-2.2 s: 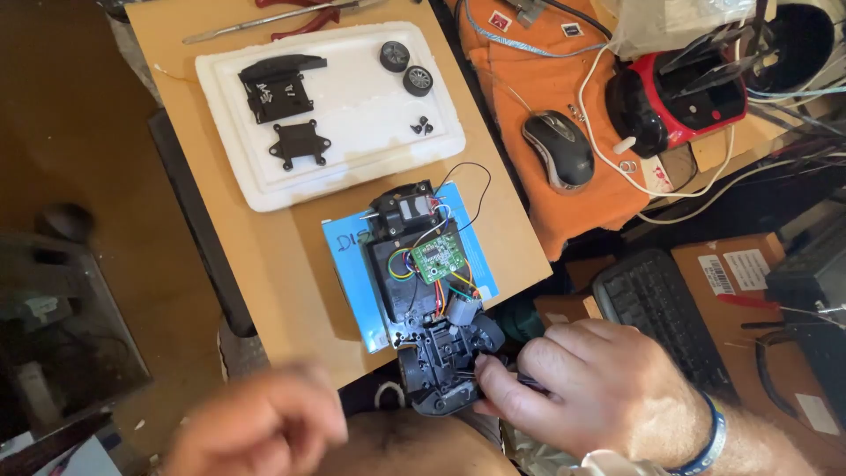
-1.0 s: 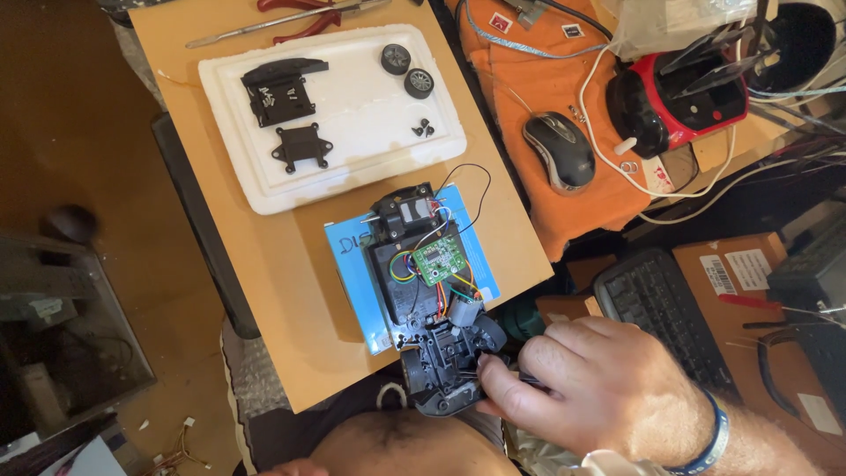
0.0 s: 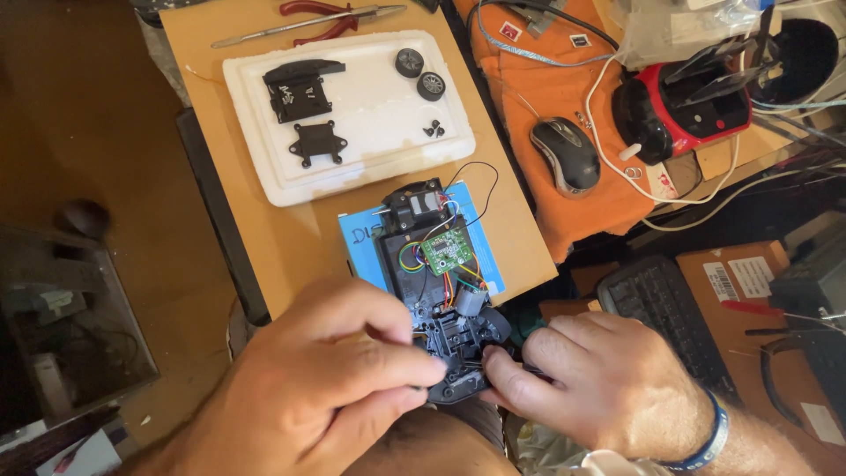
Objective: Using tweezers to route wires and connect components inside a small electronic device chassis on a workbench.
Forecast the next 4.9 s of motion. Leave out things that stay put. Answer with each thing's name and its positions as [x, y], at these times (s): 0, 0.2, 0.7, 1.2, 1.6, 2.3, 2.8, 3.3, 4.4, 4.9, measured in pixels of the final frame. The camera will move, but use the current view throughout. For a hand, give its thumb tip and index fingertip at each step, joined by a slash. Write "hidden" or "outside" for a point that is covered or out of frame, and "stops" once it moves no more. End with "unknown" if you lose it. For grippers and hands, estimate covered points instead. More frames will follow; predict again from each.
metal tweezers: [534, 373] [533, 373] [533, 372] [533, 372] [528, 374] [528, 375] [532, 364] [536, 349] [541, 329] [539, 354]
thin black plastic bar: hidden hidden hidden hidden hidden hidden [414, 298] [399, 282] [354, 279] [317, 305]
left hand: [414, 381]/[436, 369] [441, 356]/[444, 345] [437, 326]/[441, 318] [446, 318]/[460, 315] [476, 330]/[431, 345] [471, 319]/[449, 328] [407, 260]/[432, 284] [372, 253]/[403, 262] [327, 254]/[355, 258] [294, 281]/[307, 283]
right hand: [485, 396]/[496, 357] [484, 399]/[497, 360] [481, 396]/[498, 358] [482, 398]/[496, 359] [478, 405]/[489, 362] [474, 405]/[489, 363] [483, 416]/[493, 353] [557, 361]/[546, 338] [554, 339]/[550, 312] [548, 364]/[554, 337]

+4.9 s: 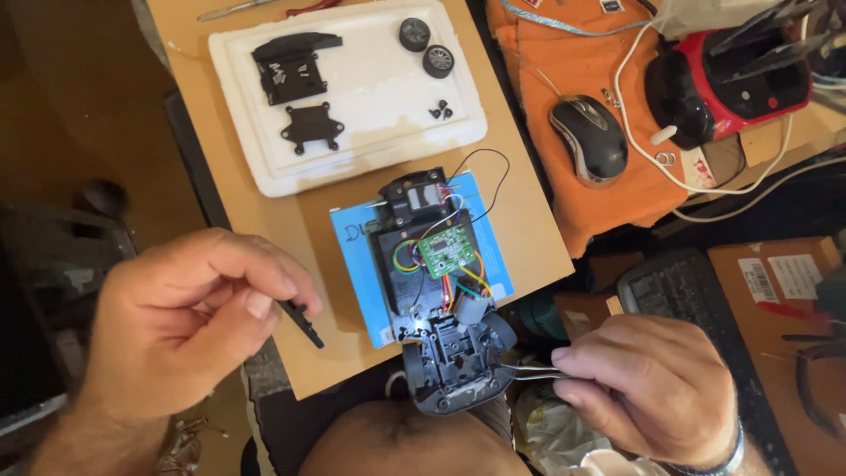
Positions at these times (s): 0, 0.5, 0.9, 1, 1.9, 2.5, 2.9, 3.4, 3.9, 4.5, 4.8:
metal tweezers: [547, 373] [521, 379] [522, 376] [520, 375] [514, 373] [507, 380] [501, 377] [501, 376] [515, 377] [529, 347] [531, 347]
thin black plastic bar: [299, 319] [257, 392] [265, 385] [270, 385] [267, 382] [276, 380] [278, 380] [276, 380] [308, 351] [342, 308] [342, 308]
left hand: [274, 293]/[288, 295] [253, 356]/[275, 361] [255, 356]/[278, 357] [258, 355]/[279, 355] [259, 354]/[283, 354] [263, 356]/[285, 353] [263, 354]/[284, 352] [265, 354]/[285, 352] [296, 330]/[313, 333] [323, 315]/[325, 287] [361, 345]/[360, 331]
right hand: [557, 385]/[566, 354] [528, 395]/[534, 370] [526, 393]/[532, 365] [523, 389]/[530, 365] [518, 386]/[525, 367] [511, 396]/[517, 368] [506, 392]/[512, 364] [509, 388]/[515, 364] [526, 388]/[533, 364] [538, 351]/[541, 341] [544, 352]/[543, 342]

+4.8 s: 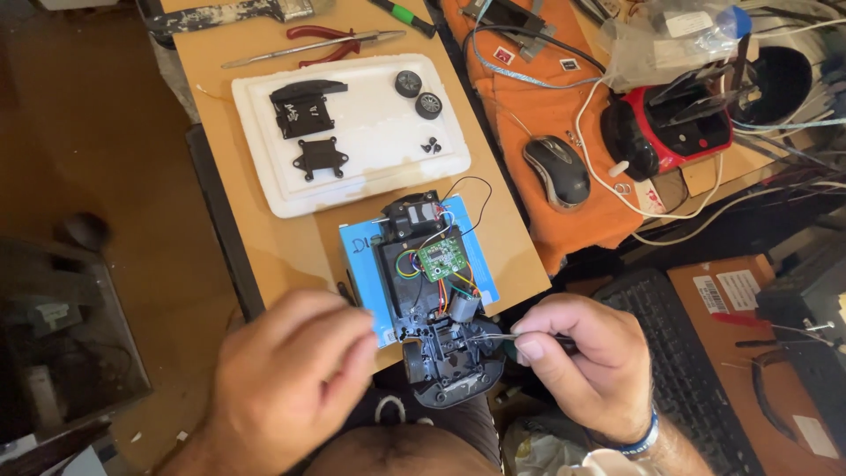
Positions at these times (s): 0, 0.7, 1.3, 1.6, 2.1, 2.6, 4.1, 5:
metal tweezers: [513, 337] [509, 336] [511, 343] [530, 360] [538, 372] [549, 373] [521, 434] [519, 444]
tiny wire spring: [471, 338] [463, 338] [467, 345] [467, 354] [481, 386] [481, 403] [481, 412] [478, 425]
left hand: [368, 332]/[367, 320] [460, 352]/[449, 336] [458, 355]/[455, 338] [456, 356]/[456, 340] [460, 377]/[468, 373] [462, 388]/[474, 384] [465, 422]/[471, 405] [467, 441]/[466, 417]
right hand: [524, 339]/[523, 334] [522, 337]/[514, 335] [523, 348]/[514, 337] [545, 367]/[534, 349] [554, 385]/[536, 355] [526, 396]/[525, 370] [473, 441]/[487, 395] [483, 428]/[491, 414]

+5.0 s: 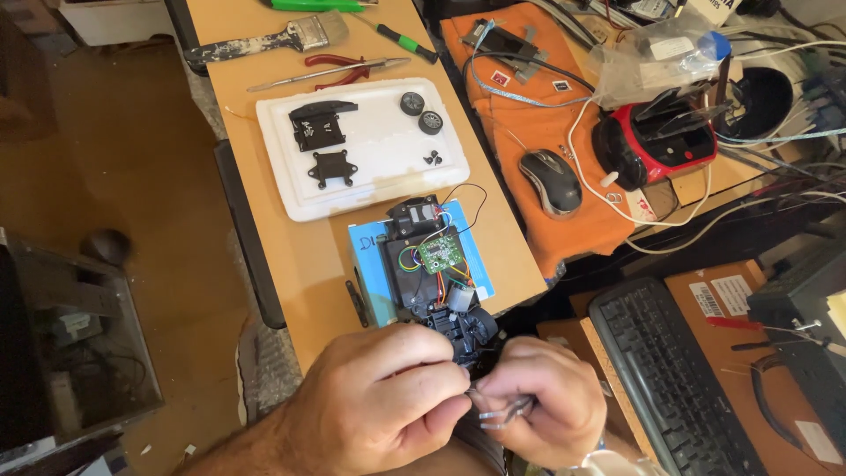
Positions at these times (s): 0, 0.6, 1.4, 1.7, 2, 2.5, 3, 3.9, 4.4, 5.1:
metal tweezers: [510, 411] [509, 397] [517, 400] [514, 413] [511, 415] [514, 427] [516, 425] [515, 415] [506, 436] hidden
tiny wire spring: [472, 390] [473, 396] [479, 396] [481, 402] [477, 404] [481, 407] [483, 406] [483, 394] hidden hidden
left hand: [461, 397]/[460, 379] [466, 384]/[463, 399] [465, 391]/[452, 412] [465, 396]/[447, 421] [465, 406]/[461, 406] [468, 406]/[467, 410] [471, 411]/[473, 408] [474, 411]/[477, 402] [474, 410]/[456, 428] [454, 447]/[453, 450]
right hand: [478, 396]/[486, 386] [484, 407]/[486, 391] [491, 405]/[489, 392] [496, 417]/[488, 402] [493, 418]/[489, 403] [487, 402]/[493, 407] [487, 408]/[499, 403] [490, 407]/[493, 402] [489, 425]/[486, 392] [472, 444]/[473, 433]

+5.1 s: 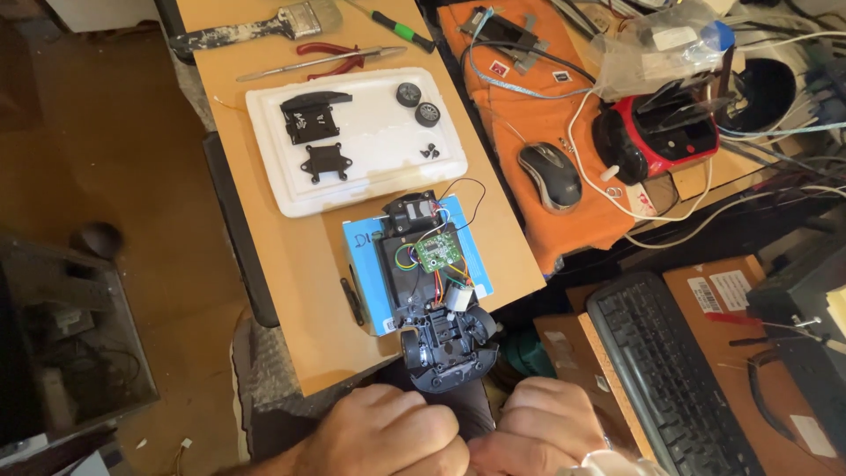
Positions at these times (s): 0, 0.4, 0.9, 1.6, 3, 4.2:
metal tweezers: hidden hidden [487, 411] [456, 381] [448, 396] [457, 405]
black toy car chassis with circuit board: [428, 291] [428, 291] [428, 291] [422, 275] [427, 287] [435, 292]
left hand: [452, 452]/[451, 454] [441, 449]/[446, 452] [399, 395]/[398, 341] [432, 374]/[431, 318] [420, 390]/[415, 346] [430, 383]/[421, 331]
right hand: [471, 446]/[471, 435] [460, 447]/[463, 440] [486, 376]/[490, 352] [464, 345]/[453, 327] [475, 387]/[450, 339] [453, 382]/[446, 339]

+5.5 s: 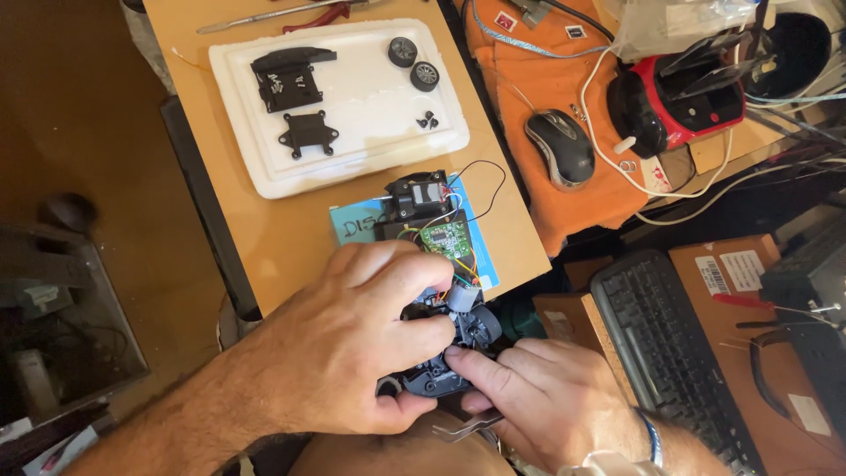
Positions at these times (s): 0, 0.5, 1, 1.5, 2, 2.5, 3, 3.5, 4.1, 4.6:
metal tweezers: [475, 424] [479, 423] [471, 423] [490, 435] [580, 385] [576, 328] [517, 318] [505, 318] [480, 352] [465, 365]
small grey motor: [461, 296] [461, 296] [461, 296] [461, 296] [461, 296] [461, 296] [461, 296] [458, 294] [453, 315] [446, 329]
black toy car chassis with circuit board: [438, 291] [439, 293] [438, 295] [437, 293] [437, 294] [437, 292] [423, 291] stops
left hand: [426, 395]/[422, 347] [422, 400]/[421, 345] [427, 397]/[430, 344] [422, 403]/[427, 342] [422, 403]/[424, 345] [436, 398]/[437, 318] [434, 406]/[416, 323] [430, 405]/[409, 317] [434, 405]/[411, 316] [431, 404]/[424, 328]
right hand: [476, 394]/[455, 353] [472, 389]/[458, 354] [462, 400]/[461, 352] [473, 396]/[462, 355] [549, 370]/[531, 336] [527, 330]/[527, 308] [473, 326]/[491, 291] [463, 326]/[499, 294] [466, 331]/[474, 300] [455, 350]/[452, 330]

